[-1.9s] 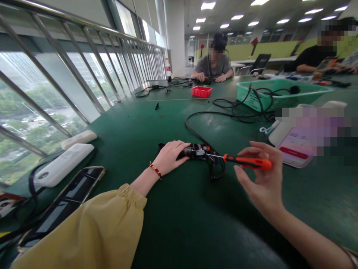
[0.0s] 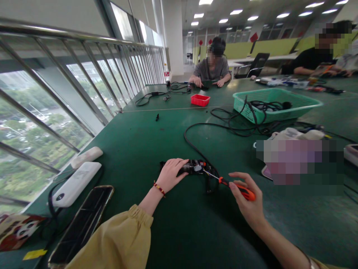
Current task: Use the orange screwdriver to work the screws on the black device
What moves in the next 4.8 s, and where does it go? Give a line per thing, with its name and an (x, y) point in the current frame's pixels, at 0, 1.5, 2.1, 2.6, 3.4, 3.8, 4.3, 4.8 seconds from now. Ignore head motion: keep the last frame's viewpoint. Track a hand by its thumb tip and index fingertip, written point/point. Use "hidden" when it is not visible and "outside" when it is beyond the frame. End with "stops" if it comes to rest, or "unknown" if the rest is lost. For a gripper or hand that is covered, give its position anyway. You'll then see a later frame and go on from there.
orange and black screwdriver: (232, 186) (232, 180) (232, 181) (228, 158) (226, 168) (226, 169) (225, 168) (223, 171)
black corded device: (187, 167) (187, 165) (187, 165) (186, 161) stops
left hand: (187, 173)/(188, 161) (185, 171)/(188, 159) (186, 170)/(185, 161) (183, 164)/(184, 157) (183, 164)/(183, 154) stops
right hand: (229, 183)/(231, 176) (232, 176)/(231, 172) (235, 178)/(234, 171) (230, 148)/(228, 150) (224, 167)/(230, 161) (224, 168)/(231, 162) (225, 170)/(233, 161) (223, 170)/(229, 163)

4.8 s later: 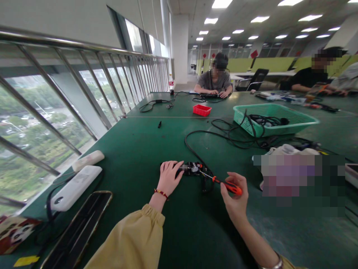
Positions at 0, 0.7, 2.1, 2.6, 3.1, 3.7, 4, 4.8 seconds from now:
orange and black screwdriver: (223, 183) (193, 206) (184, 214) (210, 177) (210, 177) (210, 176) (208, 170) (205, 169)
black corded device: (185, 168) (184, 169) (116, 169) (187, 168) (186, 166) (186, 165) (184, 165) (182, 164)
left hand: (182, 170)/(183, 163) (183, 174)/(183, 167) (119, 168)/(117, 163) (188, 172)/(189, 165) (146, 164)/(151, 157) (140, 196)/(153, 187) (180, 180)/(187, 179) (187, 178)/(191, 179)
right hand: (222, 183)/(228, 175) (190, 210)/(186, 207) (183, 225)/(177, 219) (205, 182)/(205, 172) (206, 183)/(205, 174) (206, 183)/(205, 173) (205, 175)/(202, 169) (204, 174)/(199, 168)

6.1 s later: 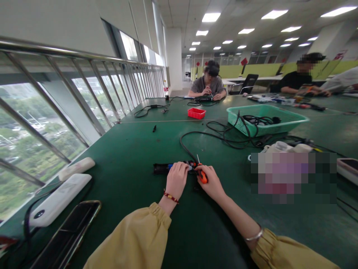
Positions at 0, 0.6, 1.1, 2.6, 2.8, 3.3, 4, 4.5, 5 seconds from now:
orange and black screwdriver: (202, 173) (202, 172) (202, 172) (198, 178) (198, 178) (199, 178) (198, 178) (199, 176) (214, 174)
left hand: (187, 169)/(188, 169) (186, 167)/(186, 168) (187, 170)/(188, 170) (188, 174)/(188, 173) (186, 174)/(187, 173) (189, 175)/(191, 170) (187, 173)/(189, 174) (187, 173)/(190, 173) (188, 175)/(181, 161)
right hand: (200, 178)/(195, 172) (200, 178)/(195, 171) (201, 178)/(195, 172) (197, 184)/(192, 178) (198, 184)/(192, 178) (198, 184)/(192, 178) (198, 184)/(192, 178) (196, 181)/(194, 172) (210, 169)/(213, 175)

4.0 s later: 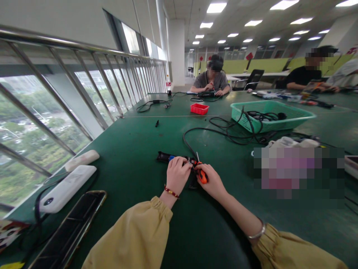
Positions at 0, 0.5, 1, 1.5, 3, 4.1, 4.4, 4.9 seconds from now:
orange and black screwdriver: (201, 171) (202, 170) (216, 167) (214, 167) (200, 155) (206, 157) (206, 162) (205, 160)
left hand: (190, 166)/(191, 167) (189, 166)/(192, 166) (190, 168)/(184, 154) (192, 170)/(186, 157) (192, 169)/(187, 159) stops
right hand: (200, 177)/(195, 171) (199, 174)/(197, 166) (213, 162)/(215, 168) (210, 163)/(211, 168) (196, 159)/(201, 158) (209, 158)/(214, 159) (206, 158)/(218, 165) (212, 161)/(205, 158)

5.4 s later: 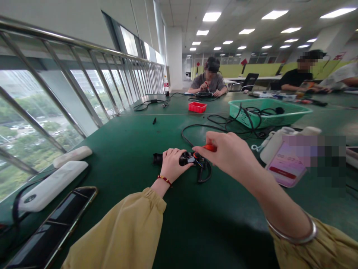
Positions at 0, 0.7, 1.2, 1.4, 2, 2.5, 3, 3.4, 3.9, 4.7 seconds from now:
left hand: (192, 165)/(186, 153) (192, 163)/(186, 154) (189, 163)/(190, 152) (189, 163)/(191, 154) (188, 163)/(191, 154) (188, 162)/(191, 154) (188, 162)/(189, 158) stops
right hand: (200, 148)/(209, 149) (198, 150)/(205, 150) (201, 149)/(204, 149) (206, 146)/(202, 144) (203, 151)/(212, 150) (202, 152)/(214, 152) (202, 149)/(212, 149) (204, 151)/(207, 148) stops

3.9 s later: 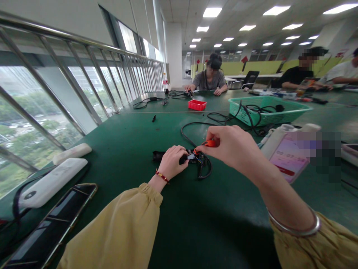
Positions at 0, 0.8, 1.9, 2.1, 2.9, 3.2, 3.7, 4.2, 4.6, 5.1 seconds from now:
orange and black screwdriver: (205, 146) (205, 146) (204, 146) (205, 146) (216, 146) (216, 147) (215, 147) (215, 146) (212, 147) (217, 166)
right hand: (202, 147)/(210, 145) (204, 148)/(208, 147) (206, 147)/(208, 148) (209, 147)/(208, 147) (220, 145)/(221, 146) (219, 144)/(221, 147) (219, 144)/(221, 147) (217, 144)/(220, 147) (213, 146)/(213, 140) (222, 172)/(230, 160)

